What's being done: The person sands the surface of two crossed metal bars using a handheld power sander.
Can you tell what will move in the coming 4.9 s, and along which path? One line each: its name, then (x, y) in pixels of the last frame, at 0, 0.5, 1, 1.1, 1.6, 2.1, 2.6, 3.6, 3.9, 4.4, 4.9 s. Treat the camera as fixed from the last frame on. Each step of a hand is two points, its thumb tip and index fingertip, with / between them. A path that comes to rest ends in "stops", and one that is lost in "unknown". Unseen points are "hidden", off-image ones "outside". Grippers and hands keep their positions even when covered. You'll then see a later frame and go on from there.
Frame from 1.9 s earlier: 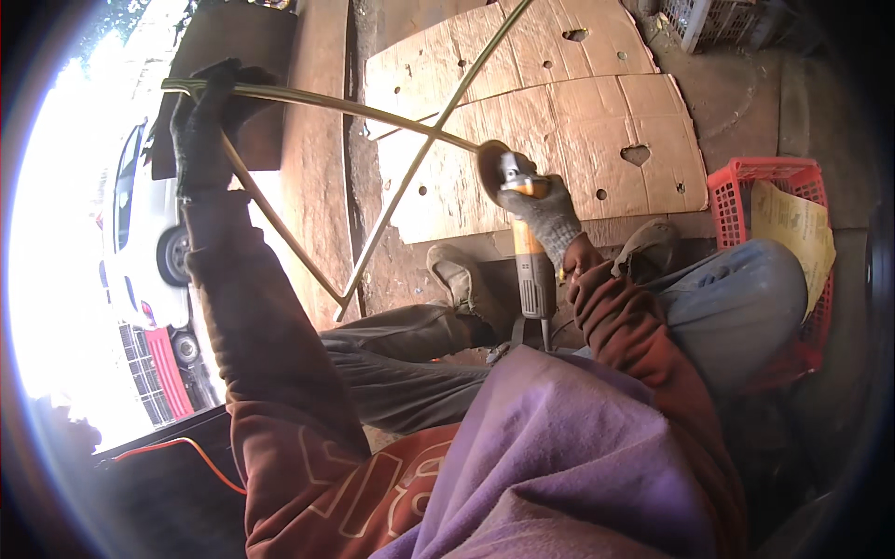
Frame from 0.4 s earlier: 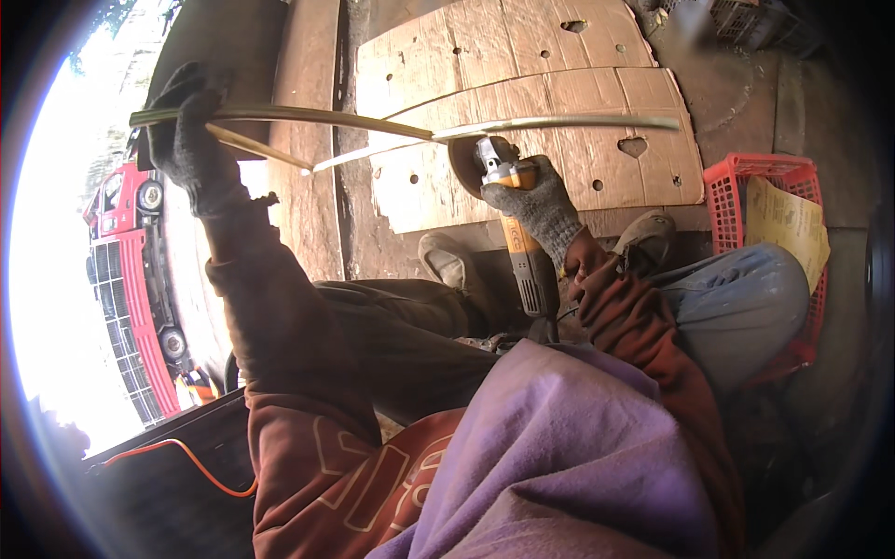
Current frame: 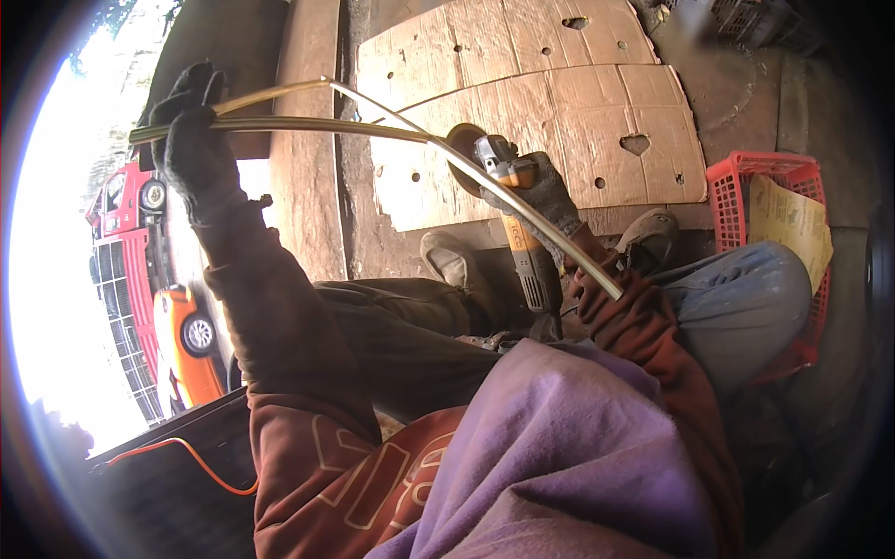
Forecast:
gold crossed metal bar frame: (427, 137) (431, 139) (418, 136) (413, 140) (424, 152) (427, 139) (414, 156) (411, 133) (401, 145) (389, 153) (386, 153)
yellow and gray power sander: (517, 228) (520, 230) (520, 258) (527, 251) (516, 234) (499, 238) (514, 239) (524, 237) (479, 234) (490, 237) (506, 234)
left hand: (198, 110)/(197, 97) (175, 109)/(189, 74) (208, 107)/(202, 90) (197, 109)/(195, 92) (176, 114)/(194, 88) (170, 94)/(197, 78) (179, 144)/(203, 132) (186, 84)/(209, 64) (195, 108)/(213, 96) (191, 129)/(211, 124) (191, 134)/(209, 126)
right hand: (487, 190)/(510, 165) (486, 193)/(513, 169) (487, 229)/(510, 200) (498, 220)/(518, 194) (488, 199)/(514, 174) (482, 199)/(504, 180) (496, 198)/(520, 188) (508, 196)/(526, 189) (470, 200)/(495, 183) (482, 198)/(497, 191) (495, 193)/(514, 184)

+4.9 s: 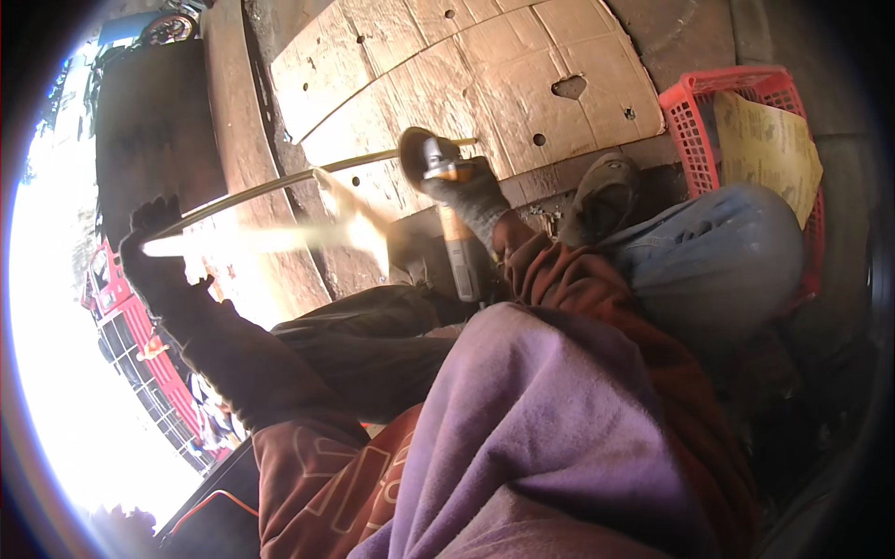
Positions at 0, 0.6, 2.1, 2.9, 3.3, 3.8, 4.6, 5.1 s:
gold crossed metal bar frame: (316, 172) (333, 162) (329, 168) (332, 164) (327, 166) (310, 183) (282, 230) (304, 306)
yellow and gray power sander: (452, 219) (473, 217) (454, 226) (467, 220) (492, 203) (491, 195) (510, 174) (535, 169)
left hand: (135, 228)/(147, 213) (143, 245)/(151, 227) (155, 245)/(154, 226) (158, 239)/(150, 214) (146, 217)/(140, 190) (151, 234)/(147, 203) (238, 337)/(278, 335) (105, 322)/(99, 257)
right hand: (428, 182)/(449, 165) (441, 181)/(453, 177) (422, 192)/(436, 180) (442, 181)/(451, 173) (494, 157)/(466, 156) (497, 145)/(466, 165) (541, 122)/(482, 131) (584, 110)/(518, 93)

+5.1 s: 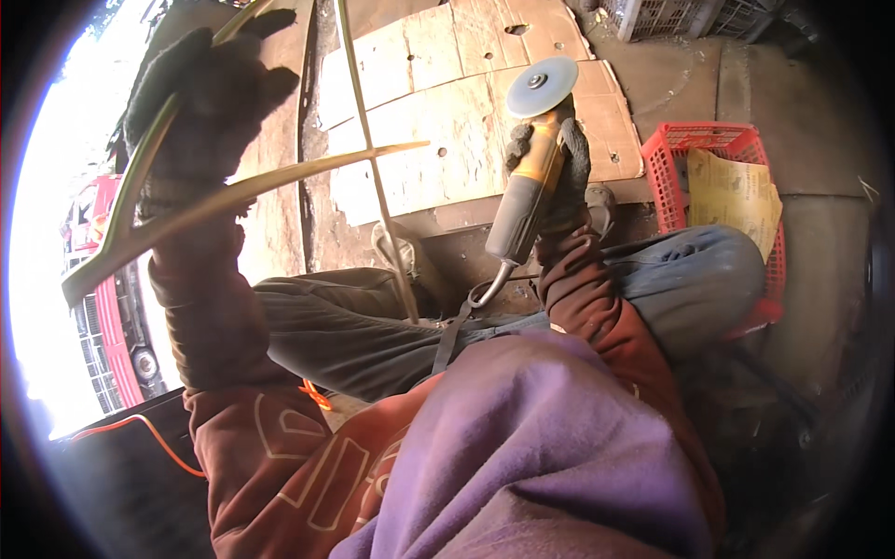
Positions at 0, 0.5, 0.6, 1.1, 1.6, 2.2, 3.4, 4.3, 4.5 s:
gold crossed metal bar frame: (371, 152) (388, 117) (373, 126) (353, 161) (354, 168) (346, 127) (333, 127) (330, 131) (341, 131)
yellow and gray power sander: (538, 164) (520, 170) (517, 176) (446, 216) (471, 195) (452, 209) (456, 197) (459, 192) (460, 190)
left hand: (213, 67)/(236, 36) (110, 131)/(195, 54) (125, 145)/(178, 93) (170, 190)/(196, 173) (168, 190)/(191, 180) (187, 111)/(191, 99) (216, 108)/(200, 88) (213, 123)/(188, 110) (195, 124)/(196, 108)
right hand: (582, 123)/(536, 106) (547, 126)/(509, 137) (523, 133)/(503, 144) (424, 187)/(440, 175) (447, 166)/(467, 161) (429, 183)/(447, 171) (425, 172)/(446, 152) (423, 167)/(441, 148) (423, 165)/(439, 142)

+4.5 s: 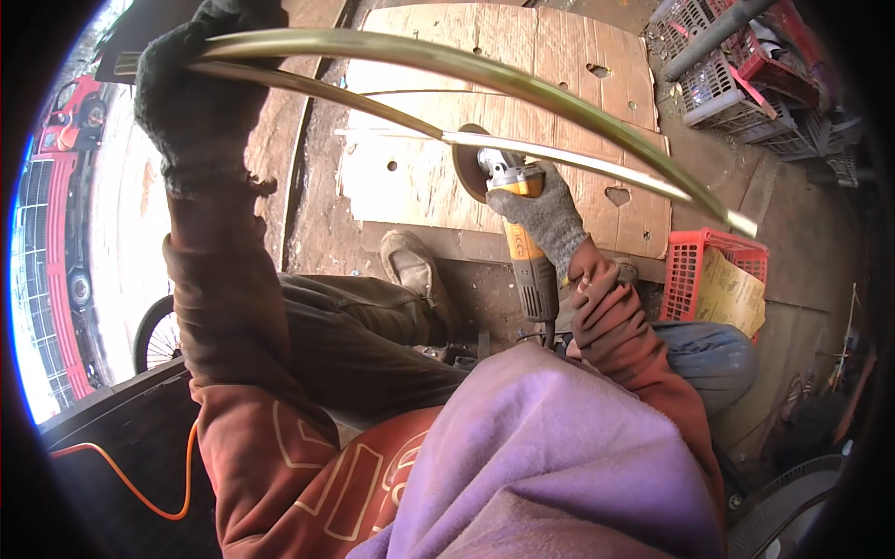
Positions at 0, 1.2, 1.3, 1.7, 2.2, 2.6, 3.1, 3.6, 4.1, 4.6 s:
gold crossed metal bar frame: (446, 136) (439, 132) (440, 133) (438, 130) (438, 129) (465, 104) (483, 76) (485, 66) (490, 70) (507, 82)
yellow and gray power sander: (520, 235) (519, 221) (519, 219) (524, 230) (511, 241) (502, 232) (499, 211) (497, 205) (505, 201) (514, 207)
left hand: (231, 36)/(240, 13) (195, 56)/(206, 18) (195, 59)/(207, 19) (202, 56)/(212, 15) (197, 57)/(209, 16) outside outside outside outside outside
right hand: (492, 195)/(509, 171) (483, 184)/(509, 160) (483, 183)/(510, 159) (496, 191)/(520, 176) (494, 199)/(514, 191) (493, 188)/(510, 180) (499, 162)/(503, 163) (495, 159)/(497, 158) (500, 160)/(510, 168) (506, 170)/(515, 168)

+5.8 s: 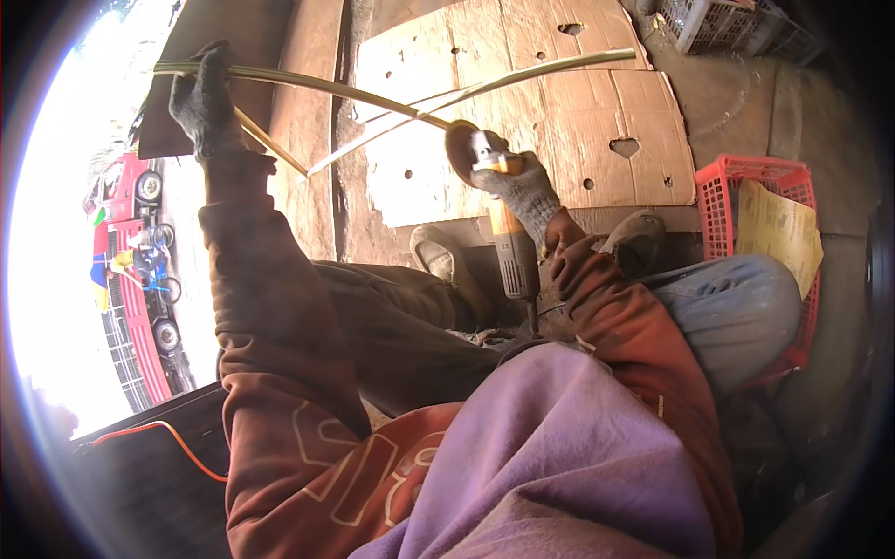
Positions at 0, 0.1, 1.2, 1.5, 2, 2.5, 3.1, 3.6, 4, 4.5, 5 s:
gold crossed metal bar frame: (415, 113) (418, 115) (413, 127) (420, 126) (432, 122) (424, 130) (426, 122) (422, 117) (420, 116) (413, 133) (387, 150)
yellow and gray power sander: (502, 217) (498, 214) (500, 220) (501, 216) (502, 213) (504, 216) (503, 210) (515, 211) (499, 216) (517, 228) (555, 242)
left hand: (220, 50)/(221, 48) (218, 51)/(220, 47) (211, 90)/(211, 68) (217, 65)/(220, 45) (232, 40)/outside (209, 55)/(217, 25) (207, 65)/(213, 49) (212, 59)/(217, 45) (217, 51)/(216, 57) (214, 88)/(215, 84) (225, 55)/(219, 51)
right hand: (476, 174)/(494, 161) (475, 173)/(494, 159) (471, 179)/(496, 163) (470, 176)/(495, 161) (475, 171)/(495, 157) (475, 174)/(493, 161) (471, 170)/(492, 154) (488, 172)/(501, 160) (479, 177)/(493, 165) (493, 194)/(503, 182) (538, 208)/(546, 202)

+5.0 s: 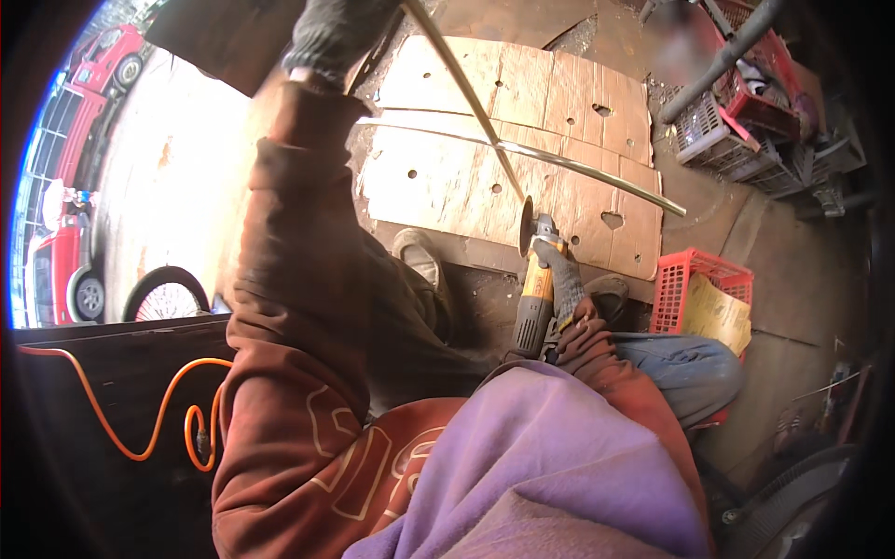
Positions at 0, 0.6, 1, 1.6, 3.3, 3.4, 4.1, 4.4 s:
gold crossed metal bar frame: (495, 143) (485, 153) (505, 144) (547, 113) (518, 121) (526, 121) (454, 111) (428, 109)
yellow and gray power sander: (537, 281) (576, 292) (571, 293) (574, 291) (565, 276) (569, 276) (470, 252) (459, 199)
left hand: outside outside outside (438, 39)/(410, 58) outside outside outside outside
right hand: (534, 246)/(537, 244) (581, 270)/(582, 265) (589, 262)/(571, 267) (591, 261)/(584, 257) (582, 251)/(574, 237) (586, 248)/(577, 235) (445, 238)/(471, 205) (432, 186)/(455, 163)

